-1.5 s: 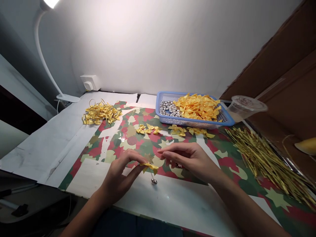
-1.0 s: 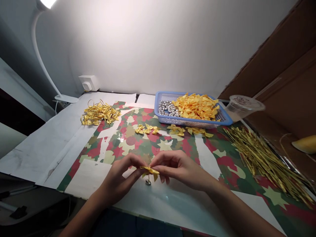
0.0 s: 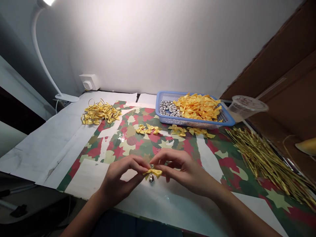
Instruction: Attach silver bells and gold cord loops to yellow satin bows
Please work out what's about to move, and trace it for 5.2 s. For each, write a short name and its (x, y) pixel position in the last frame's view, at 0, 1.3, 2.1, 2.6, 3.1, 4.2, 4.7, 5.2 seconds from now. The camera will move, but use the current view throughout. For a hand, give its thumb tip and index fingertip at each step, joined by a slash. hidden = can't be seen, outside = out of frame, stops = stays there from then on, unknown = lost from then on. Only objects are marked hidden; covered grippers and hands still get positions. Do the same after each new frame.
yellow satin bow with silver bell: (154, 173) (158, 185) (158, 186) (154, 185) (148, 171) (145, 167) (145, 159) (143, 157)
needle with thin thread: hidden (174, 137) (173, 137) (161, 151) hidden hidden hidden (142, 177)
left hand: (144, 171)/(145, 176) (148, 177)/(147, 186) (148, 181)/(153, 187) (147, 179)/(147, 189) (146, 170)/(148, 166) (145, 160)/(146, 162) (143, 161)/(146, 157) (137, 161)/(141, 162)
right hand: (156, 165)/(152, 169) (180, 131)/(179, 134) (177, 131)/(178, 132) (167, 147)/(166, 147) (148, 171)/(149, 168) (146, 166)/(149, 165) (150, 160)/(154, 157) (141, 176)/(148, 189)

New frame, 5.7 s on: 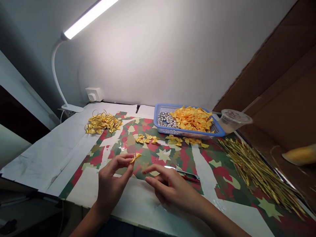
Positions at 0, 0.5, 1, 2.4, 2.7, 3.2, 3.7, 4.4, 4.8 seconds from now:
yellow satin bow with silver bell: (135, 157) (137, 159) (144, 165) (140, 177) stops
gold cord piece: hidden hidden hidden (240, 155) (210, 151) (138, 190) (137, 185) (141, 180) (138, 201)
needle with thin thread: (142, 181) (142, 180) (158, 158) hidden hidden hidden hidden hidden hidden
left hand: (131, 163)/(132, 166) (133, 164)/(133, 167) (140, 165)/(134, 169) (136, 167)/(132, 166) (136, 171)/(138, 171) (137, 187)/(139, 194) (137, 184)/(139, 189) (139, 197)/(140, 203) (134, 189)/(142, 193)
right hand: (145, 177)/(144, 178) (144, 187)/(141, 198) (166, 158)/(165, 164) (234, 149)/(238, 152) (210, 149)/(208, 151) (142, 181)/(144, 182) (142, 179)/(142, 180) (149, 166)/(143, 168) (139, 183)/(139, 184)

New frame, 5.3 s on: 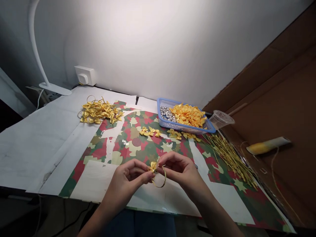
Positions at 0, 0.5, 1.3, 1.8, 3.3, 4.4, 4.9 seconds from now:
gold cord piece: (160, 186) (154, 181) (155, 187) (161, 200) (151, 215) (153, 210) (153, 210)
left hand: (154, 172)/(149, 171) (153, 173)/(156, 174) (149, 169)/(148, 171) (130, 182)/(129, 186) (153, 202)/(154, 198) (151, 207)/(151, 204) (152, 205)/(153, 204)
right hand: (158, 169)/(161, 166) (154, 167)/(157, 163) (165, 169)/(164, 169) (193, 199)/(190, 200) (157, 202)/(159, 207) (156, 208)/(154, 212) (154, 207)/(153, 212)

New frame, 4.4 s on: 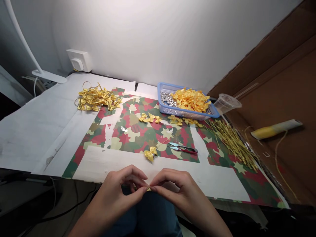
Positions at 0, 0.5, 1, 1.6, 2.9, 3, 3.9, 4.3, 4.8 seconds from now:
yellow satin bow with silver bell: (151, 153) (151, 153) (151, 153) (151, 153) (151, 153) (151, 151) (154, 149) stops
gold cord piece: (149, 189) (148, 189) (149, 189) (151, 188) (164, 174) (159, 166) (155, 153) hidden hidden
left hand: (147, 187)/(147, 184) (147, 185)/(149, 184) (148, 183)/(145, 180) (147, 184)/(141, 187) (147, 156)/(146, 153) (148, 154)/(147, 154) (150, 149)/(154, 152) (155, 148)/(158, 147) (153, 147)/(155, 143)
right hand: (152, 187)/(150, 191) (150, 187)/(148, 190) (154, 184)/(154, 191) (152, 189)/(152, 190) (163, 168)/(166, 171) (160, 162)/(163, 166) (159, 151)/(160, 154) (159, 149)/(158, 152) (158, 147)/(158, 150)

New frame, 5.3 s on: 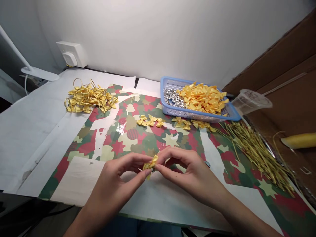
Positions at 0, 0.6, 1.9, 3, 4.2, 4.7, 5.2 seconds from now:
yellow satin bow with silver bell: (151, 165) (151, 164) (155, 178) (153, 184) (147, 161) (136, 156) (146, 163)
gold cord piece: hidden (153, 173) hidden hidden (145, 167) (136, 163) (145, 169)
needle with thin thread: hidden hidden (158, 162) (158, 169) hidden hidden hidden
left hand: (150, 170)/(155, 163) (150, 168)/(153, 164) (152, 173)/(145, 174) (154, 178)/(138, 177) (141, 160)/(118, 171) (131, 155)/(110, 169) (140, 162)/(118, 177)
right hand: (157, 164)/(156, 170) (157, 166)/(156, 173) (164, 161)/(162, 163) (163, 177)/(163, 183) unknown

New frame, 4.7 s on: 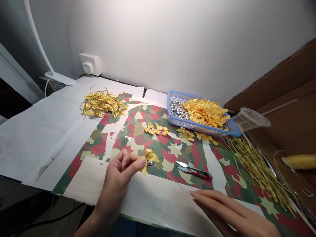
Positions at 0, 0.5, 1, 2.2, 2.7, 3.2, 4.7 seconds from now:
yellow satin bow with silver bell: (149, 159) (159, 165) (163, 169) (163, 170) (164, 170) (166, 173) (165, 179)
gold cord piece: (147, 165) (155, 171) (175, 194) (173, 194) (173, 194) (172, 198) (169, 204)
left hand: (143, 157)/(122, 168) (152, 164)/(131, 177) (158, 168)/(134, 181) (157, 169)/(134, 181) (158, 169)/(136, 182) (160, 171)/(135, 181) (162, 176)/(137, 182)

